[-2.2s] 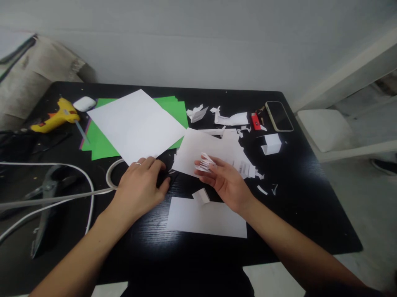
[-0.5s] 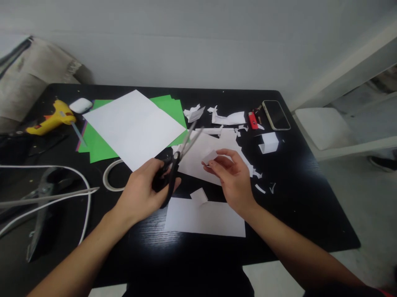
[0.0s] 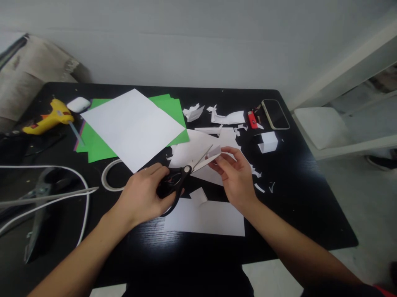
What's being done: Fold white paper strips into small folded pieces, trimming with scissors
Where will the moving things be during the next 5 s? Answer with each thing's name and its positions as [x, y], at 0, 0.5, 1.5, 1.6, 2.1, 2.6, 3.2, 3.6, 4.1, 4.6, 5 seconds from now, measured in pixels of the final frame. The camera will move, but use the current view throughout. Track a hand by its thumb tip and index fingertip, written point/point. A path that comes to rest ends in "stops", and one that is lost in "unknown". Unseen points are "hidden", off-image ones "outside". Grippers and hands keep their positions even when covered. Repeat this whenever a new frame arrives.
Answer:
black-handled scissors: [185, 171] [188, 172] [186, 170] [186, 170] [181, 164] [160, 159] [160, 158] [161, 155] [169, 159] [178, 165] [185, 171]
accordion-folded white paper strip: [213, 154] [214, 156] [211, 154] [211, 154] [210, 157] [190, 176] [187, 179] [191, 178] [191, 178] [204, 163] [214, 156]
left hand: [177, 188]/[168, 187] [172, 189]/[170, 187] [170, 184]/[164, 189] [171, 183]/[164, 189] [178, 181]/[164, 186] [188, 186]/[178, 178] [186, 185]/[177, 180] [184, 180]/[177, 180] [186, 182]/[179, 183] unknown
right hand: [216, 154]/[222, 151] [213, 158]/[220, 153] [212, 158]/[218, 154] [213, 158]/[218, 154] [212, 160]/[218, 152] [192, 181]/[197, 176] [189, 186]/[191, 181] [191, 183]/[195, 179] [200, 174]/[196, 176] [203, 166]/[207, 157] [214, 157]/[220, 152]

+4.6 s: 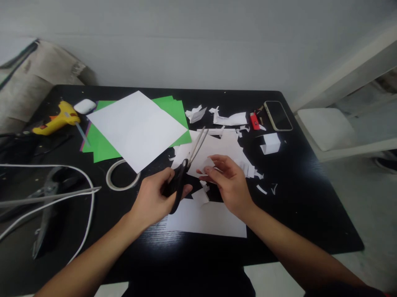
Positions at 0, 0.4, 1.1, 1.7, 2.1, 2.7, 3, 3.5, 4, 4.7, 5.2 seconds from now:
black-handled scissors: [181, 166] [188, 171] [191, 174] [190, 173] [190, 173] [190, 173] [189, 173] [189, 173] [172, 149] [175, 155] [174, 154]
accordion-folded white paper strip: [207, 164] [216, 157] [216, 158] [216, 158] [216, 158] [216, 158] [216, 158] [216, 159] [206, 163] [203, 172] [195, 176]
right hand: [205, 167]/[210, 158] [216, 158]/[222, 153] [216, 160]/[222, 154] [217, 160]/[221, 155] [217, 159]/[220, 154] [217, 159]/[220, 155] [216, 158]/[220, 155] [216, 158]/[220, 155] [210, 164]/[209, 157] [203, 171]/[203, 165] [197, 180]/[196, 170]

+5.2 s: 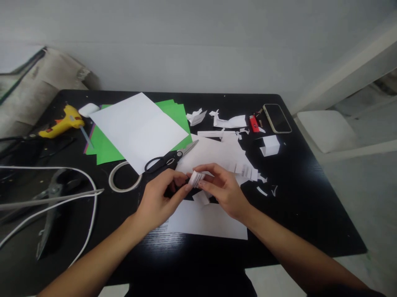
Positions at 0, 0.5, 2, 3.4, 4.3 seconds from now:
left hand: [189, 185]/[188, 180] [181, 179]/[184, 183] [183, 178]/[181, 174] [172, 172]/[173, 166] [174, 170]/[170, 166]
right hand: [198, 182]/[197, 172] [194, 187]/[195, 176] [193, 191]/[194, 179] [195, 181]/[196, 178] [198, 181]/[196, 168]

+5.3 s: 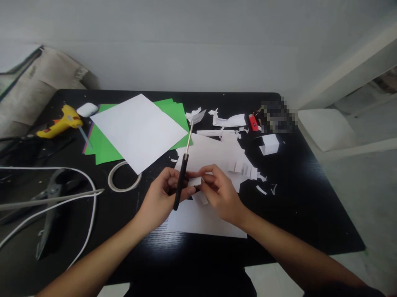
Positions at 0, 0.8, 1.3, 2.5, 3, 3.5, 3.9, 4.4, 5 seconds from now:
black-handled scissors: [185, 158] [171, 153] [170, 153] [187, 174] [191, 177] stops
accordion-folded white paper strip: [195, 181] [190, 184] [189, 184] [222, 150] [214, 154] [213, 157] stops
left hand: [195, 192]/[184, 181] [184, 182]/[176, 176] [184, 180]/[174, 175] [183, 193]/[167, 199] [180, 194]/[169, 200] [181, 195]/[171, 201] stops
right hand: [198, 183]/[197, 177] [195, 183]/[189, 175] [193, 186]/[190, 176] [224, 151]/[227, 145] [219, 156]/[220, 149] [216, 158]/[218, 151] stops

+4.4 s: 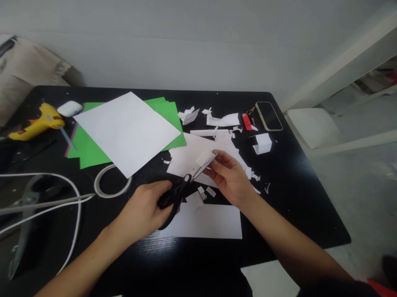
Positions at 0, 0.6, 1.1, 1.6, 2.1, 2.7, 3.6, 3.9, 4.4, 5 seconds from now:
black-handled scissors: [186, 179] [186, 179] [185, 178] [185, 178] [172, 163] [156, 155] [160, 159] [160, 158] [156, 161] [159, 163]
accordion-folded white paper strip: [207, 159] [206, 159] [207, 159] [209, 160] [197, 173] [184, 184] [186, 184] [187, 184] [186, 182] [185, 187]
left hand: [174, 198]/[164, 206] [174, 197]/[165, 206] [172, 197]/[165, 205] [176, 196]/[163, 208] [185, 191]/[177, 191] [180, 184]/[175, 183] [183, 189]/[175, 184] stops
right hand: [210, 159]/[213, 153] [210, 159]/[213, 154] [210, 159]/[213, 154] [210, 158]/[212, 154] [199, 173]/[198, 161] [189, 194]/[189, 186] [185, 194]/[185, 176] [184, 193]/[185, 180] [186, 190]/[189, 177] [183, 196]/[185, 181]

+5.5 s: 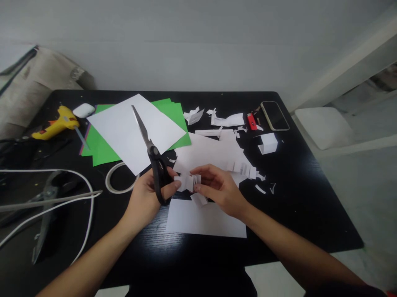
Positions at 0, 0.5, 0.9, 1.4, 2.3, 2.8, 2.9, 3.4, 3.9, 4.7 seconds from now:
black-handled scissors: [153, 153] [157, 154] [156, 154] [162, 152] [188, 175] [190, 176] [191, 176] [190, 176] [189, 175] [186, 172]
accordion-folded white paper strip: [188, 182] [189, 183] [189, 185] [200, 168] [215, 155] stops
left hand: [181, 181]/[174, 176] [184, 184]/[179, 179] [182, 184]/[177, 179] [178, 177]/[173, 180] [185, 194]/[170, 198] [183, 194]/[171, 198] [182, 195]/[172, 198] [179, 193]/[170, 198] [177, 192]/[170, 199] [178, 188]/[166, 197]
right hand: [193, 188]/[191, 175] [189, 192]/[190, 176] [192, 194]/[189, 177] [204, 170]/[204, 159] [215, 156]/[216, 147] [213, 159]/[214, 150] stops

